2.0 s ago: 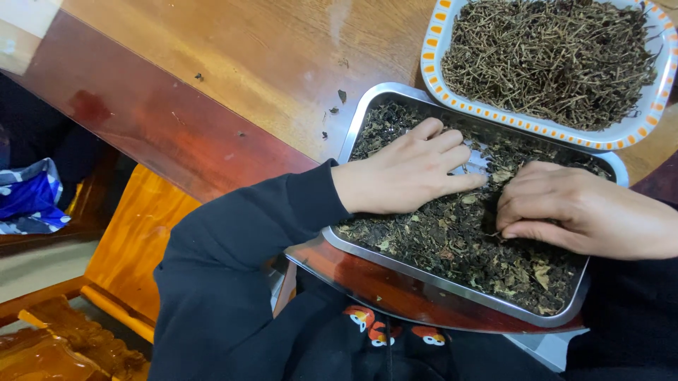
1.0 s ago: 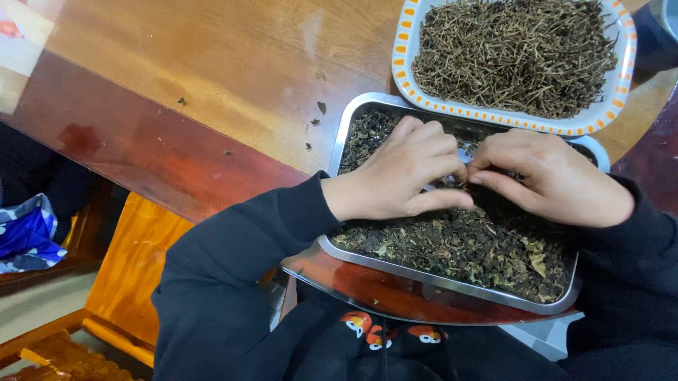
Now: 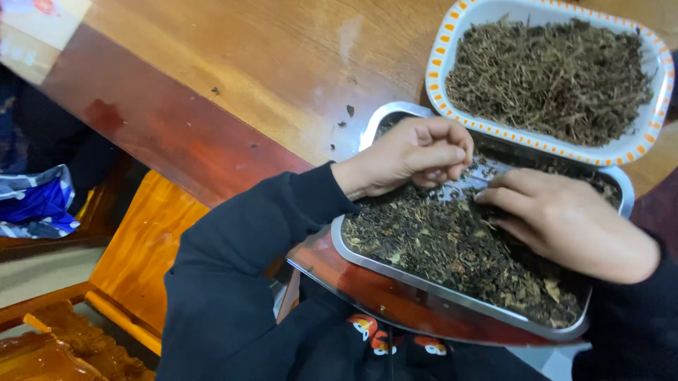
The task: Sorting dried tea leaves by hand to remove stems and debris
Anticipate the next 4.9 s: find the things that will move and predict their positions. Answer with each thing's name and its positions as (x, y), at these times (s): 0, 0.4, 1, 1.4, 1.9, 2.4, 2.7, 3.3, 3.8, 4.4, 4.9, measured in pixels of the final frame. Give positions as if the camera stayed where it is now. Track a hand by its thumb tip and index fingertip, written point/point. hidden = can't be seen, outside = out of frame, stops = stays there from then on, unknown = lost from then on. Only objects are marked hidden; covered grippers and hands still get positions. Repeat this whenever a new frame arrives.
left hand: (469, 156)/(466, 160) (460, 152)/(468, 151) (452, 149)/(447, 152) (415, 166)/(425, 170) (408, 165)/(426, 164) (445, 157)/(440, 160) (462, 152)/(451, 162) (463, 149)/(456, 151) (429, 152)/(451, 141) (406, 179)/(415, 187) (419, 176)/(414, 176)
right hand: (493, 222)/(482, 200) (516, 195)/(504, 181) (462, 218)/(473, 201) (484, 193)/(487, 195) (508, 174)/(507, 174) (493, 182)/(479, 171) (465, 189)/(462, 182) (472, 188)/(482, 186) (468, 199)/(463, 192) (472, 190)/(477, 185) (483, 186)/(469, 183)

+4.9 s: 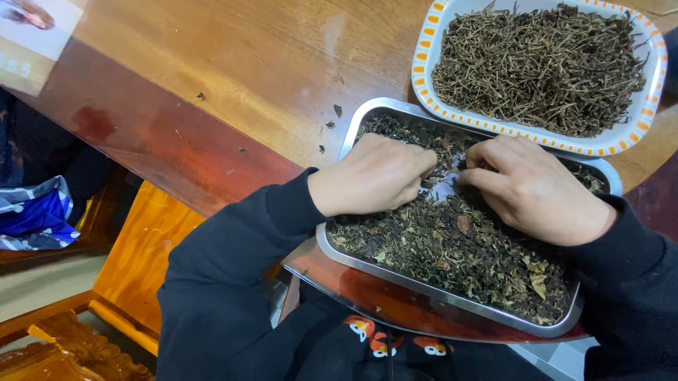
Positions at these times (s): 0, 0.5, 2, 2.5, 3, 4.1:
left hand: (411, 175)/(406, 175) (419, 167)/(418, 168) (432, 146)/(439, 152) (430, 145)/(438, 151) (413, 163)/(414, 163) (438, 165)/(437, 168)
right hand: (476, 182)/(462, 180) (474, 191)/(457, 184) (480, 190)/(467, 180) (488, 191)/(487, 185) (564, 112)/(560, 101) (489, 169)/(476, 159)

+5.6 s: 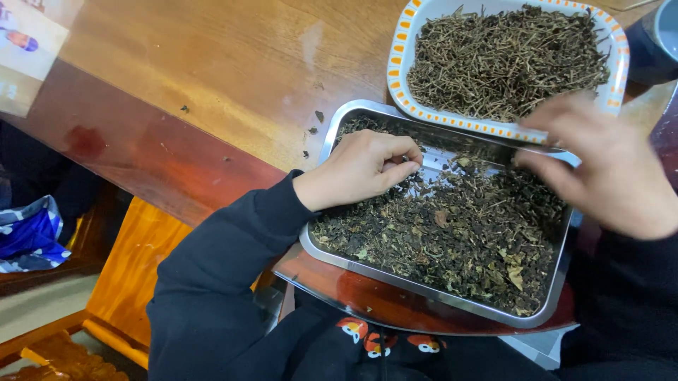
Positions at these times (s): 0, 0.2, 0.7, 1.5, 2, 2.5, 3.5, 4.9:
left hand: (414, 167)/(415, 167) (413, 166)/(413, 168) (424, 220)/(402, 201) (425, 168)/(428, 161) (418, 163)/(423, 161) (417, 174)/(415, 170) (417, 174)/(410, 175) (417, 159)/(410, 168)
right hand: (522, 160)/(524, 124) (496, 238)/(472, 196) (486, 177)/(469, 152) (472, 184)/(460, 171) (456, 169)/(443, 156) (468, 173)/(465, 166) (473, 196)/(463, 193) (458, 180)/(448, 173)

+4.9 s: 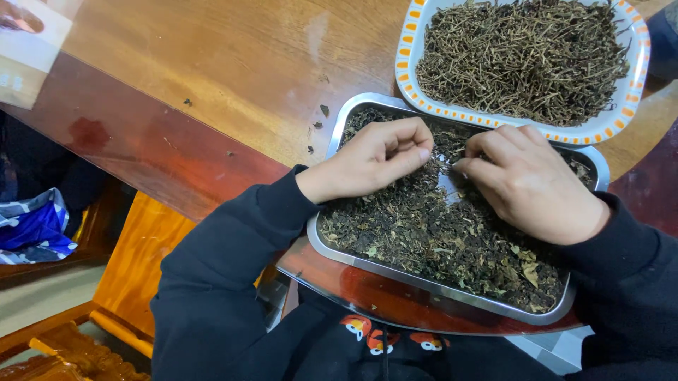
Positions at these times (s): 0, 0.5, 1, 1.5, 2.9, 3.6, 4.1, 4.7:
left hand: (429, 154)/(421, 163) (422, 134)/(408, 151) (419, 165)/(431, 175) (417, 185)/(410, 183) (415, 169)/(416, 163) (427, 163)/(422, 163) (433, 165)/(445, 155) (425, 150)/(438, 152)
right hand: (470, 175)/(459, 168) (470, 173)/(455, 166) (475, 187)/(464, 185) (462, 187)/(442, 177) (471, 181)/(462, 180) (447, 206)/(429, 195) (465, 187)/(451, 185) (496, 191)/(490, 169)

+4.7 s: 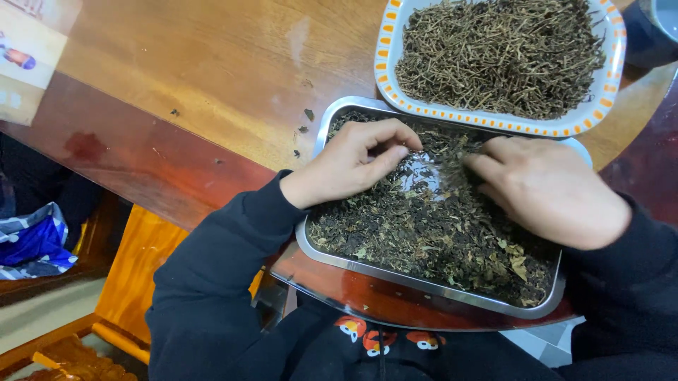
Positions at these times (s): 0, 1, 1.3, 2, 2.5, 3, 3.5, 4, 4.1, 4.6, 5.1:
left hand: (404, 149)/(417, 150) (426, 152)/(430, 159) (432, 152)/(414, 155) (419, 151)/(407, 157) (415, 149)/(404, 157) (426, 224)/(429, 183) (437, 207)/(433, 196) (433, 167)/(422, 167) (433, 163)/(420, 163) (447, 166)/(433, 161) (439, 167)/(432, 164)
right hand: (479, 186)/(473, 164) (450, 198)/(446, 191) (496, 157)/(491, 153) (448, 212)/(456, 209) (528, 198)/(535, 164) (492, 220)/(465, 196) (506, 189)/(491, 175) (453, 185)/(451, 176) (446, 189)/(450, 179) (465, 192)/(465, 189) (472, 188)/(470, 190)

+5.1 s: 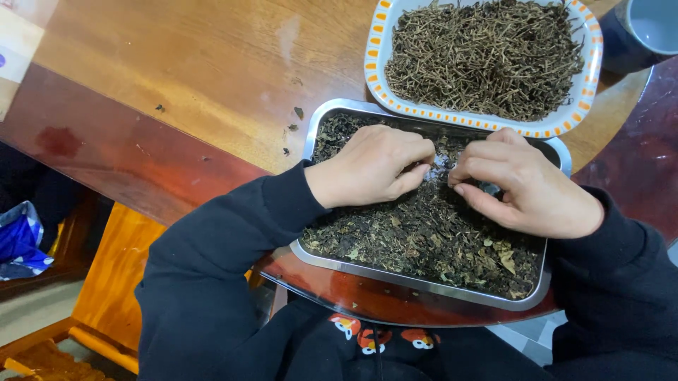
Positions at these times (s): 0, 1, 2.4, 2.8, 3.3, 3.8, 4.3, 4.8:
left hand: (426, 168)/(420, 165) (430, 165)/(422, 162) (431, 142)/(418, 147) (429, 146)/(422, 147) (427, 138)/(420, 141) (426, 129)/(419, 131) (423, 120)/(427, 121) (418, 176)/(423, 172)
right hand: (458, 188)/(456, 190) (460, 211)/(439, 195) (417, 226)/(416, 228) (477, 156)/(471, 155) (480, 234)/(448, 168) (468, 237)/(440, 221) (451, 199)/(437, 192) (462, 191)/(454, 186)

